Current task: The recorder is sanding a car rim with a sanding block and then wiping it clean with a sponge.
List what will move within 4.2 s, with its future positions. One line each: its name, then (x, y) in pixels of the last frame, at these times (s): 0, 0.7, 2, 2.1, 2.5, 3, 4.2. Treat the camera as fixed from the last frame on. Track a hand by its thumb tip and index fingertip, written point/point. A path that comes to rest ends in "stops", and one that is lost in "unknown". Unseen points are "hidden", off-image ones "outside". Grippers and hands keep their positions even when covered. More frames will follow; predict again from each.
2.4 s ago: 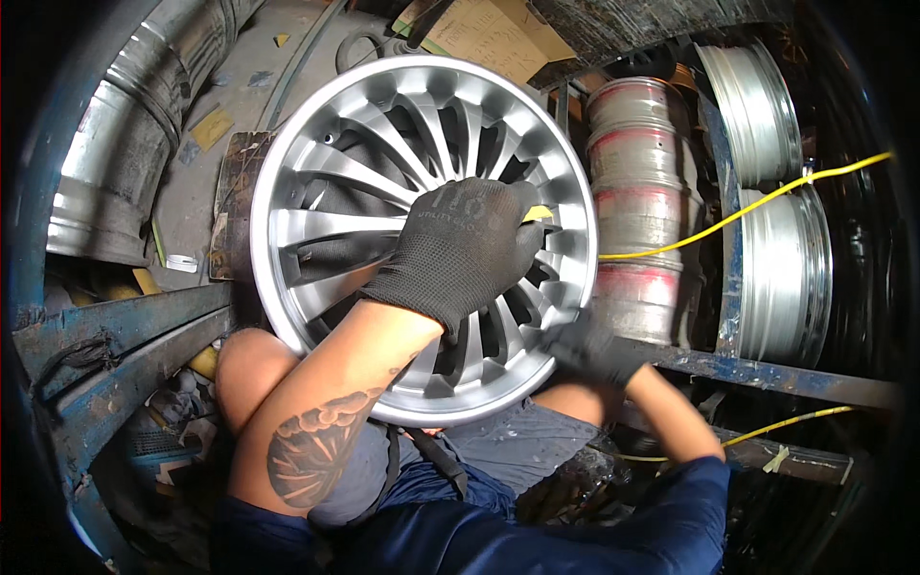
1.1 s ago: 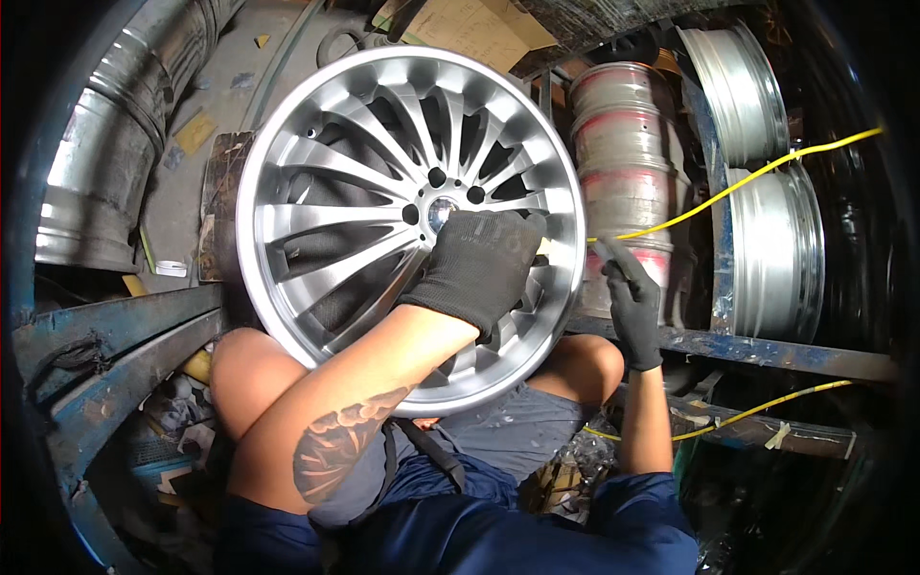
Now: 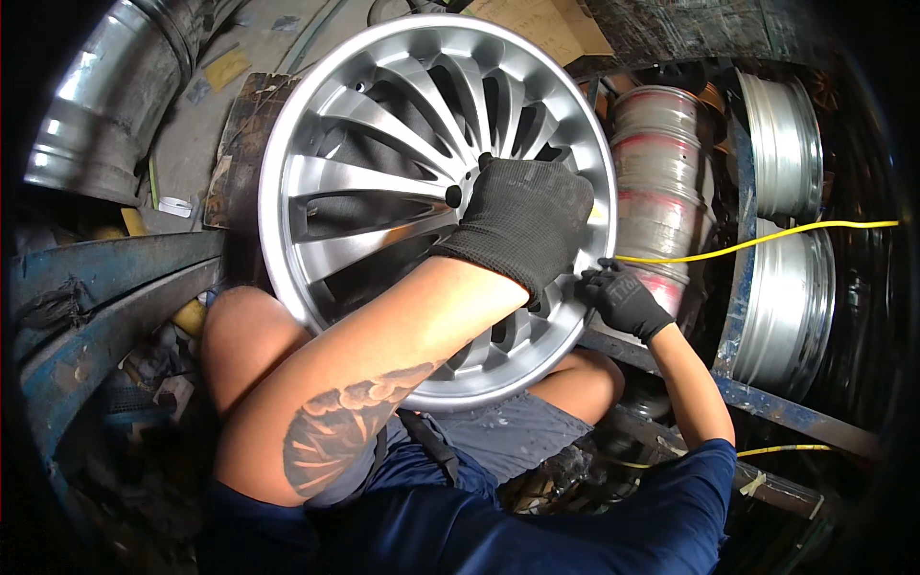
gray and yellow sanding pad: (592, 214) hidden (585, 210) (581, 176) hidden hidden (493, 186)
gray and yellow sanding pad: hidden hidden hidden hidden (447, 398) hidden (561, 229)
left hand: (561, 216)/(558, 208) (561, 224)/(555, 212) (549, 215)/(552, 191) (541, 199)/(542, 174) (479, 81)/(456, 72) outside (528, 145)/(507, 158)
right hand: (594, 307)/(575, 298) (591, 307)/(579, 301) (531, 361)/(523, 344) (453, 392)/(449, 373) (458, 409)/(448, 385) (368, 380)/(363, 355) (570, 235)/(572, 217)

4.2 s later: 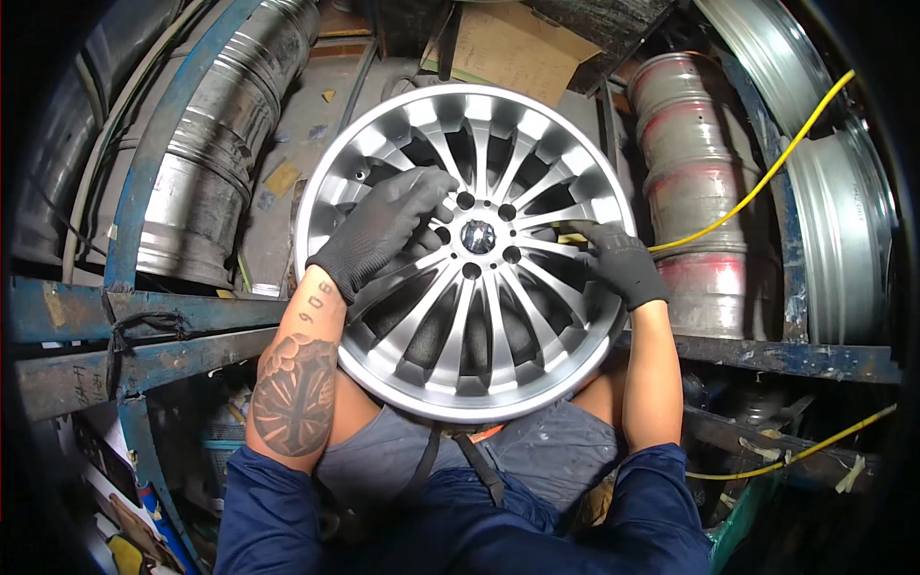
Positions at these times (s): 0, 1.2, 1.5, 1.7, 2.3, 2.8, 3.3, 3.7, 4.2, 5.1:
gray and yellow sanding pad: (436, 218) (487, 246) (393, 171) (291, 155) (266, 175) (237, 203) (276, 194) (279, 182) (294, 182) (280, 182)
gray and yellow sanding pad: (571, 236) (514, 247) (527, 253) (490, 322) (408, 390) (357, 325) (314, 264) (317, 255) (334, 295) (372, 373)
left hand: (438, 177)/(449, 192) (476, 205)/(511, 216) (363, 138)/(411, 143) (261, 127)/(313, 117) (231, 145)/(284, 135) (210, 170)/(257, 162) (244, 159)/(295, 157) (238, 146)/(291, 148) (261, 140)/(311, 147) (258, 143)/(299, 148)
right hand: (580, 238)/(579, 220) (496, 284)/(530, 201) (526, 259)/(524, 228) (492, 316)/(489, 301) (422, 397)/(419, 380) (346, 338)/(336, 311) (330, 314)/(321, 277) (324, 311)/(315, 272) (338, 341)/(323, 295) (383, 391)/(364, 356)

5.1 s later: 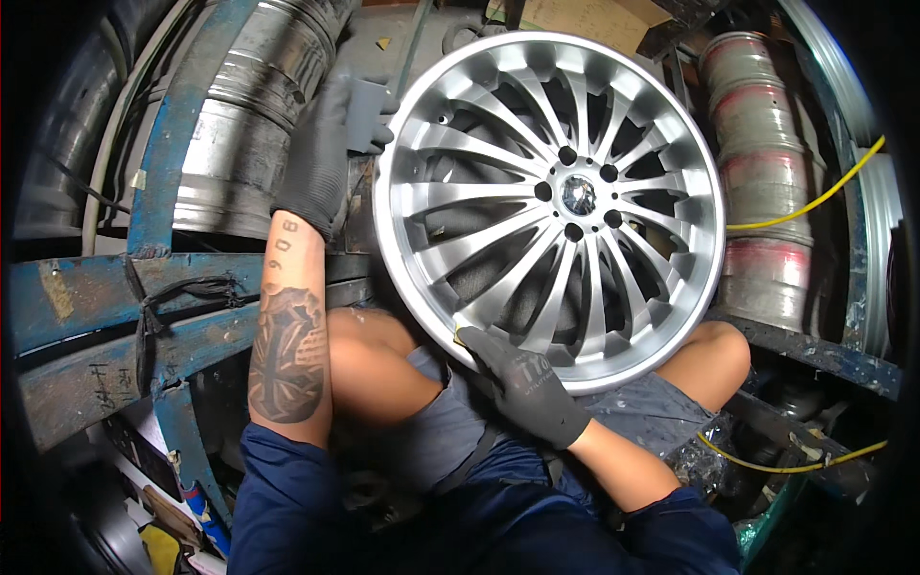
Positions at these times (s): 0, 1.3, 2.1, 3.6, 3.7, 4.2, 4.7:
gray and yellow sanding pad: (365, 116) hidden (505, 79) (659, 250) (651, 237) hidden hidden
gray and yellow sanding pad: (460, 338) (571, 375) (678, 304) (708, 286) (698, 297) (700, 267) (711, 234)
left hand: (342, 70)/(387, 81) (536, 108)/(519, 113) (549, 96)/(519, 78) (640, 258)/(636, 247) (628, 241)/(625, 235) (630, 246)/(630, 236) (630, 244)/(624, 231)
right hand: (470, 358)/(453, 320) (582, 387)/(577, 369) (687, 317)/(683, 304) (714, 297)/(709, 270) (707, 311)/(697, 287) (715, 274)/(705, 264) (710, 263)/(698, 251)

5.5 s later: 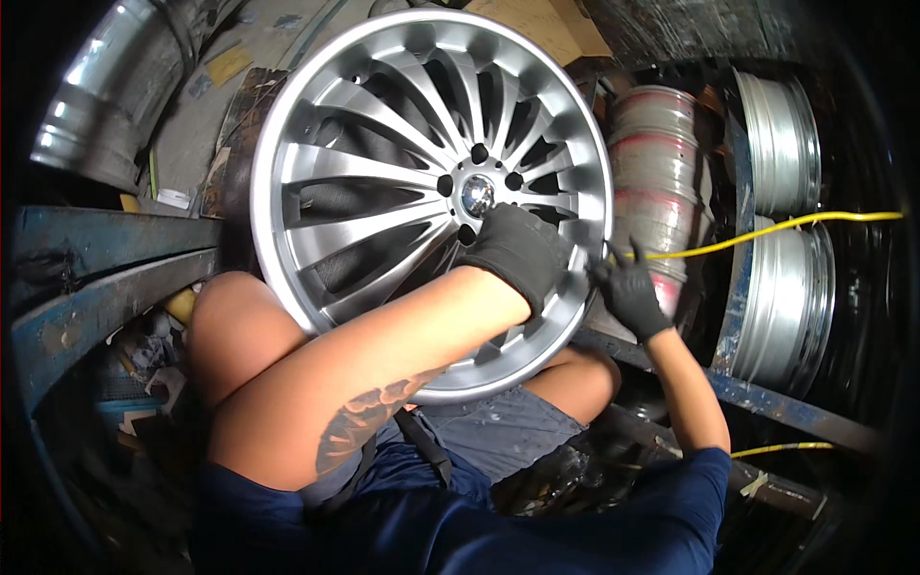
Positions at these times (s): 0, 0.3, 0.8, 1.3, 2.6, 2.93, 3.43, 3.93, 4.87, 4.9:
gray and yellow sanding pad: hidden hidden hidden hidden (484, 254) (462, 251) (463, 271) (494, 261) (401, 139) (401, 131)
gray and yellow sanding pad: (599, 269) (580, 248) (593, 245) (585, 317) hidden hidden hidden hidden (537, 230) (534, 229)
left hand: (532, 260)/(527, 261) (532, 249)/(528, 248) (537, 256)/(529, 251) (528, 262)/(518, 262) (487, 276)/(487, 257) (458, 269)/(461, 247) (460, 286)/(462, 269) (495, 278)/(489, 253) (412, 160)/(414, 152) (420, 149)/(417, 142)
right hand: (599, 282)/(590, 270) (585, 289)/(572, 279) (590, 264)/(583, 249) (593, 329)/(591, 316) (480, 329)/(484, 317) (473, 322)/(474, 282) (450, 346)/(453, 334) (431, 367)/(424, 356) (545, 223)/(541, 216) (541, 224)/(538, 217)

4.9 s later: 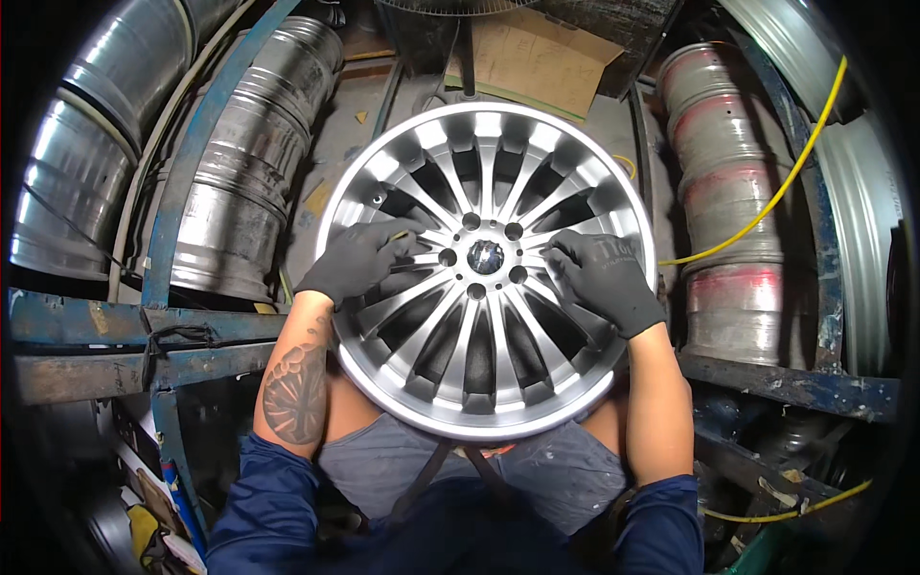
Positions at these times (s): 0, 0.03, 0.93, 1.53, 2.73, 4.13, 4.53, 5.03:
gray and yellow sanding pad: (401, 236) (397, 231) (492, 329) hidden (412, 206) (467, 286) (383, 250) hidden
gray and yellow sanding pad: (556, 267) (555, 267) (574, 214) (466, 281) (554, 258) (570, 257) (574, 293) (538, 321)
left hand: (410, 248)/(420, 240) (410, 239)/(418, 232) (501, 337)/(509, 317) (451, 239)/(498, 246) (431, 228)/(417, 201) (453, 292)/(450, 265) (395, 256)/(386, 262) (428, 262)/(420, 270)
right hand: (559, 258)/(561, 252) (557, 260)/(559, 254) (603, 200)/(600, 196) (475, 318)/(472, 239) (550, 270)/(563, 269) (568, 271)/(569, 244) (582, 292)/(581, 299) (541, 324)/(533, 337)

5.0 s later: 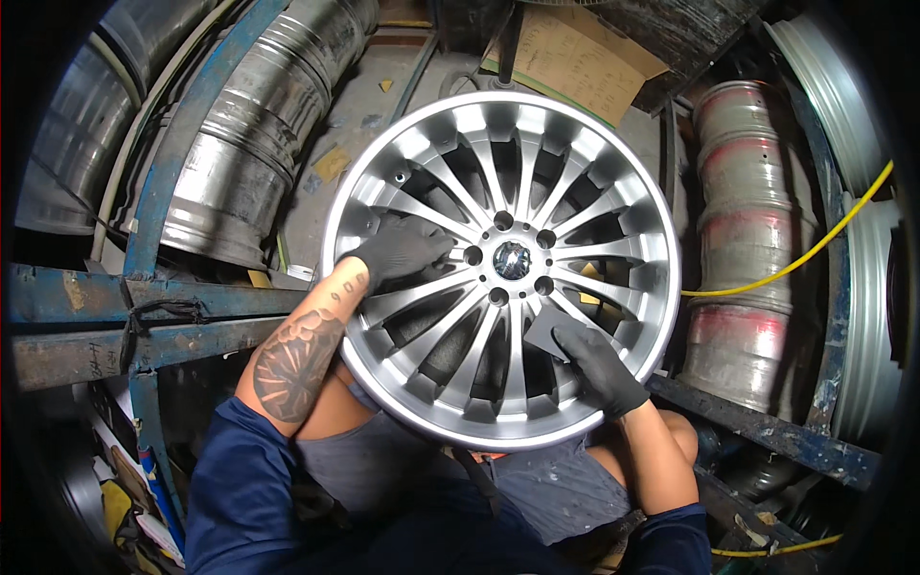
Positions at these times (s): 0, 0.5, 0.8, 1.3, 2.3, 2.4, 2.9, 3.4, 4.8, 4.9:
silver multi-spoke car rim: (502, 270) (501, 272) (500, 276) (488, 286) stops
gray and yellow sanding pad: hidden hidden hidden (566, 360) (620, 408) (626, 404) (625, 395) (626, 389) (621, 394) (613, 394)
gray and yellow sanding pad: (551, 332) (565, 305) (601, 252) (593, 258) hidden hidden (471, 327) (445, 311) (431, 308) (434, 319)
left hand: (443, 253)/(432, 260) (449, 255)/(437, 271) (482, 321)/(471, 330) (564, 376)/(552, 365) (612, 405)/(603, 389) (612, 401)/(602, 385) (608, 391)/(601, 373) (609, 381)/(599, 369) (598, 383)/(595, 370) (596, 385)/(589, 373)
right hand: (555, 336)/(542, 346) (574, 297)/(557, 294) (604, 247)/(588, 245) (599, 281)/(600, 270) (449, 346)/(424, 305) (467, 342)/(444, 301) (469, 337)/(464, 297) (460, 318)/(432, 295) (446, 322)/(431, 302) (447, 328)/(434, 309)

